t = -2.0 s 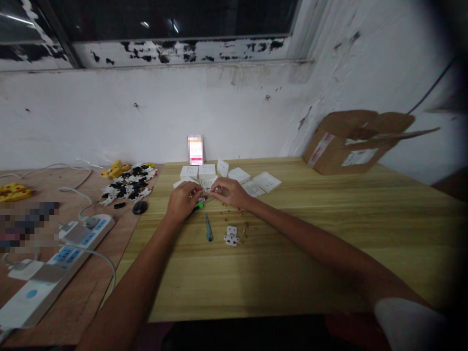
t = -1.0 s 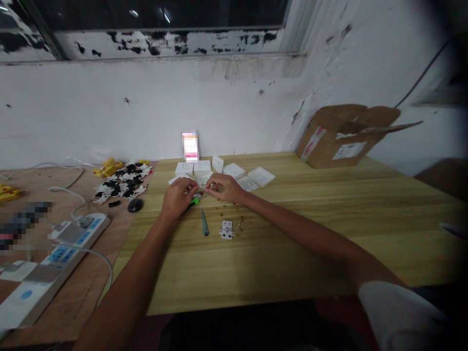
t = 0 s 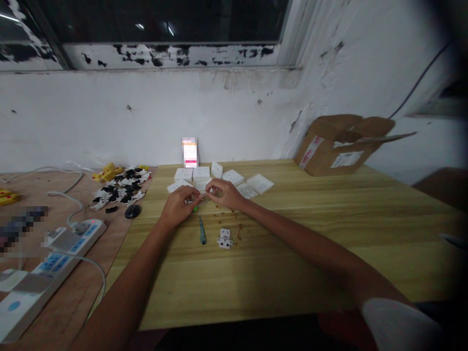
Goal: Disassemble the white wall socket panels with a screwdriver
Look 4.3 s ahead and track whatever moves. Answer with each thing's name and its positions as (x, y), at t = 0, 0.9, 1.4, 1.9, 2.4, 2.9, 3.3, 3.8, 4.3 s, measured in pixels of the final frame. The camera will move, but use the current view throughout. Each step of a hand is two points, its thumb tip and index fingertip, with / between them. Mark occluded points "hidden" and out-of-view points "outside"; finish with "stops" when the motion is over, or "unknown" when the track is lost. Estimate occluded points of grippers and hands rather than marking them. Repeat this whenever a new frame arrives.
left hand: (202, 198)/(200, 196) (190, 195)/(189, 196) (191, 196)/(189, 198) (203, 197)/(204, 197) (198, 197)/(200, 198) (195, 200)/(195, 202) (194, 200)/(195, 202) (190, 193)/(191, 195) (189, 192)/(190, 192)

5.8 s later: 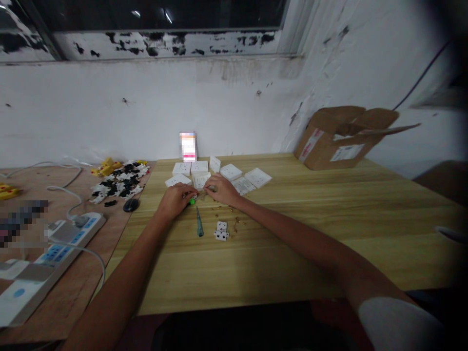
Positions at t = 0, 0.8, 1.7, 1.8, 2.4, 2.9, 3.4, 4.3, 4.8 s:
left hand: (195, 194)/(198, 194) (195, 193)/(199, 193) (187, 186)/(189, 185) (189, 186)/(190, 184) (194, 191)/(196, 190) (193, 191)/(196, 191) (193, 191)/(195, 190) (193, 191)/(196, 190) (185, 183)/(186, 182)
right hand: (206, 188)/(204, 190) (206, 188)/(205, 190) (206, 188)/(205, 190) (206, 188)/(205, 190) (207, 188)/(205, 190) (204, 190)/(201, 190) (203, 191)/(202, 191) (203, 191)/(204, 191) (208, 184)/(205, 178)

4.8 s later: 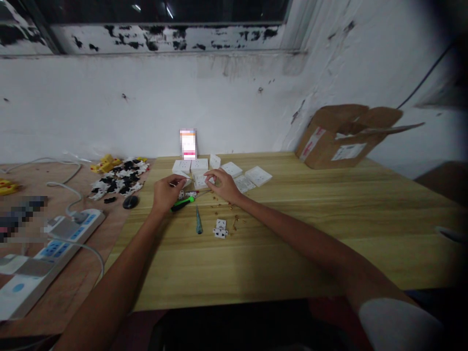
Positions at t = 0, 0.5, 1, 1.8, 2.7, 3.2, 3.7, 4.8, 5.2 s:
small white plastic socket piece: (211, 180) (209, 181) (208, 184) (209, 182) (201, 185) stops
left hand: (185, 179)/(186, 179) (193, 185)/(194, 183) (195, 185)/(195, 184) (197, 188)/(196, 186) stops
right hand: (208, 181)/(205, 175) (208, 183)/(205, 183) (204, 187)/(204, 187) (204, 186)/(206, 185) (203, 187)/(202, 184) (203, 188)/(203, 185) stops

